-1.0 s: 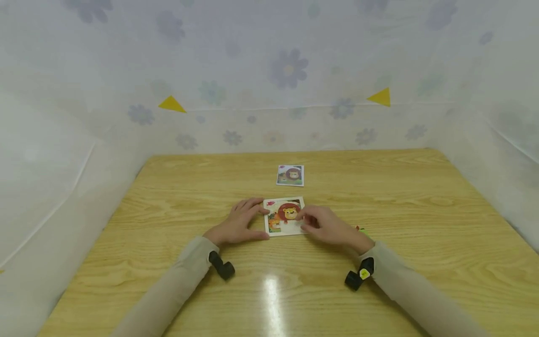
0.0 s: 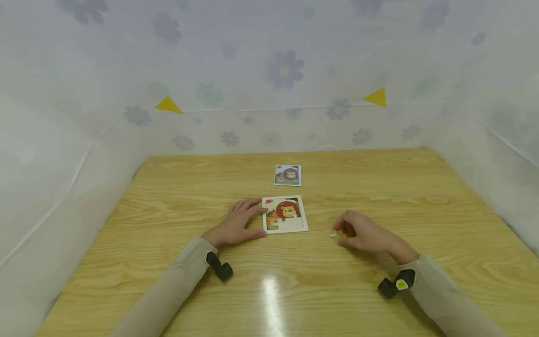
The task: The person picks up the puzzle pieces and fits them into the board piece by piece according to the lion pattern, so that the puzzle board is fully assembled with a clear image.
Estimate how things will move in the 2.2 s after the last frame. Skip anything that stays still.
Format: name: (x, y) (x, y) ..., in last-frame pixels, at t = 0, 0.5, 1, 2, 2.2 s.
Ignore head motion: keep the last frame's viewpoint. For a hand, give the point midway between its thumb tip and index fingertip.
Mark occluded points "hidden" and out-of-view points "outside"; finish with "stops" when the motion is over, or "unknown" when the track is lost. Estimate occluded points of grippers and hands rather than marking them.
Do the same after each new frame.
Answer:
orange lion-body puzzle piece: (339, 234) (330, 228) (317, 214) (286, 217) hidden
right hand: (339, 237) (331, 230) (316, 214) (289, 218) unknown

